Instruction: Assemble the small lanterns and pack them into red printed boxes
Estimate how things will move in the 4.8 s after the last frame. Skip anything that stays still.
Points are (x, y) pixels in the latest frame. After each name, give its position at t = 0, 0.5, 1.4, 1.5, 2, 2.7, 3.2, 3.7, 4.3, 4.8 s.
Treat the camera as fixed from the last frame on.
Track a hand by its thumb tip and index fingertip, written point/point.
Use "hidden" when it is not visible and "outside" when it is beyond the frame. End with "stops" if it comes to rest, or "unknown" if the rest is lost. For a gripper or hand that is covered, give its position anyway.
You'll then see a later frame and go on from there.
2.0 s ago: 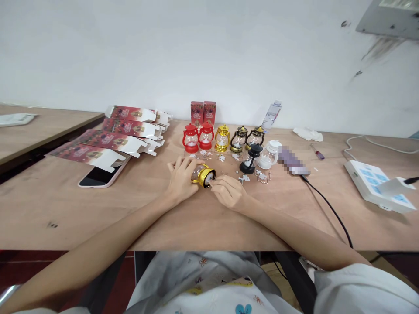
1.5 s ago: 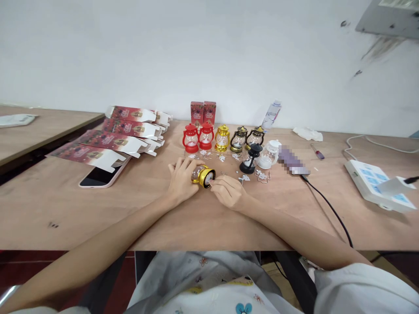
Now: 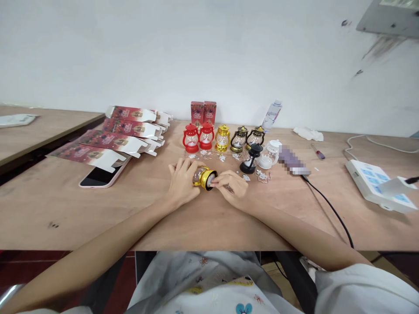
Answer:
gold mini lantern: (204, 178) (194, 161) (190, 162) (190, 162) (193, 163) stops
left hand: (195, 183)/(204, 168) (193, 173)/(194, 157) (199, 170)/(197, 158) (199, 171)/(198, 159) (201, 173)/(202, 160) (201, 174)/(203, 161) (201, 174)/(205, 163) (201, 174)/(206, 166) (202, 174)/(206, 163) (202, 175)/(206, 162)
right hand: (216, 184)/(216, 188) (211, 185)/(211, 184) (218, 177)/(212, 173) (218, 176)/(213, 173) (219, 175)/(214, 172) (219, 175)/(214, 172) (219, 175)/(214, 172) (219, 177)/(212, 174) stops

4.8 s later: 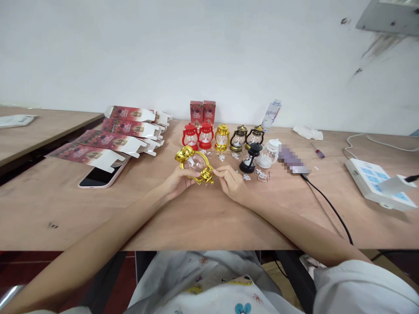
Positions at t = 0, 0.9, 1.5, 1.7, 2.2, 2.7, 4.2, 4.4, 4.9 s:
gold mini lantern: (194, 165) (193, 166) (194, 167) (193, 167) (195, 165) (195, 161) (209, 167) (215, 163) (215, 163)
left hand: (202, 175)/(205, 162) (195, 181)/(206, 163) (199, 182)/(204, 164) (198, 182)/(203, 164) (195, 161)/(202, 159) (191, 156)/(195, 153) (198, 178)/(198, 167) (164, 151)/(161, 141) (134, 148)/(139, 137)
right hand: (220, 176)/(212, 176) (224, 179)/(219, 190) (219, 175)/(220, 177) (218, 175)/(216, 175) (215, 179)/(213, 180) (218, 166)/(215, 168) (213, 190)/(201, 188) (212, 194)/(201, 195) (210, 196)/(203, 198)

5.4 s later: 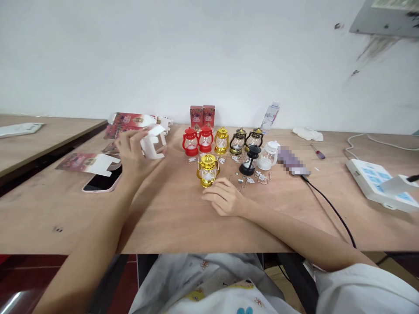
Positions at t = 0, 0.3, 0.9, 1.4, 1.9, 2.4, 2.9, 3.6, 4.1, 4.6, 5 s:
red printed cardboard box: (139, 144) (183, 160) (185, 168) (187, 170) (184, 171) (184, 170) (183, 170) stops
left hand: (166, 150)/(147, 133) (195, 173)/(192, 161) (201, 185)/(197, 173) (205, 193)/(200, 177) (208, 207)/(210, 174) (205, 183)/(209, 171) (204, 178)/(209, 169) (201, 178)/(210, 170) (201, 179)/(208, 173) (200, 179)/(207, 174) (198, 177)/(205, 170)
right hand: (212, 197)/(203, 200) (211, 193)/(198, 186) (209, 191)/(198, 177) (209, 192)/(202, 185) (207, 193)/(201, 189) (207, 191)/(206, 193) (207, 190)/(206, 193) (207, 191)/(204, 191) (207, 191)/(204, 190) (207, 192)/(203, 191) (207, 193)/(201, 185)

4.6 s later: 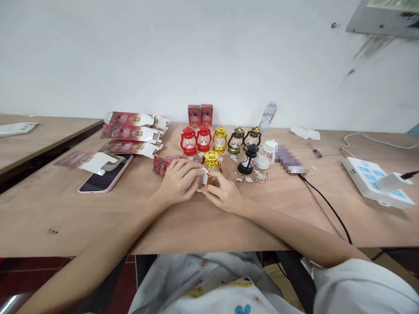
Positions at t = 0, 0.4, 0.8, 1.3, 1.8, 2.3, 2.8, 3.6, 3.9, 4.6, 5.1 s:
left hand: (198, 178)/(205, 173) (197, 177)/(203, 170) (197, 177)/(202, 170) (199, 181)/(202, 173) (200, 180)/(205, 176) (203, 182)/(204, 172) (204, 184)/(204, 168) (202, 180)/(203, 169) (202, 180)/(203, 170) (204, 187)/(205, 175) (204, 187)/(205, 176)
right hand: (205, 191)/(202, 190) (205, 193)/(200, 185) (204, 194)/(200, 185) (204, 195)/(200, 189) (203, 194)/(201, 194) (203, 195)/(200, 189) (206, 193)/(199, 180) (205, 193)/(200, 182) (205, 193)/(200, 183) (205, 192)/(199, 187) (205, 192)/(199, 187)

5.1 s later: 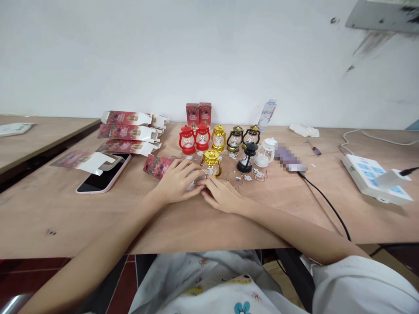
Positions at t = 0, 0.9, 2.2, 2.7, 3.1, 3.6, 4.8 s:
red printed cardboard box: (174, 172) (173, 172) (182, 169) (183, 170) (184, 172) (183, 172) (197, 180)
left hand: (203, 185)/(204, 175) (202, 186)/(203, 176) (192, 183)/(198, 187) (199, 190)/(202, 191) (196, 193)/(203, 194) (192, 191)/(200, 191) (201, 189)/(205, 175)
right hand: (203, 191)/(198, 186) (203, 192)/(199, 189) (205, 192)/(201, 182) (204, 194)/(205, 192) (207, 197)/(206, 194) (207, 195)/(203, 193) (214, 207)/(210, 206)

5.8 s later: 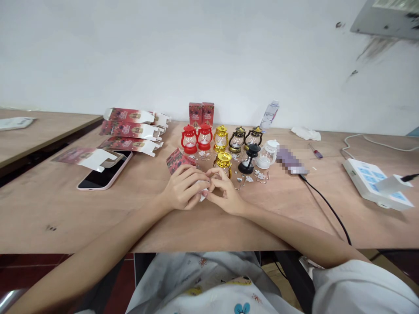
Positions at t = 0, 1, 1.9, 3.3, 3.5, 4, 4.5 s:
right hand: (202, 193)/(210, 197) (201, 191)/(209, 194) (204, 188)/(207, 191) stops

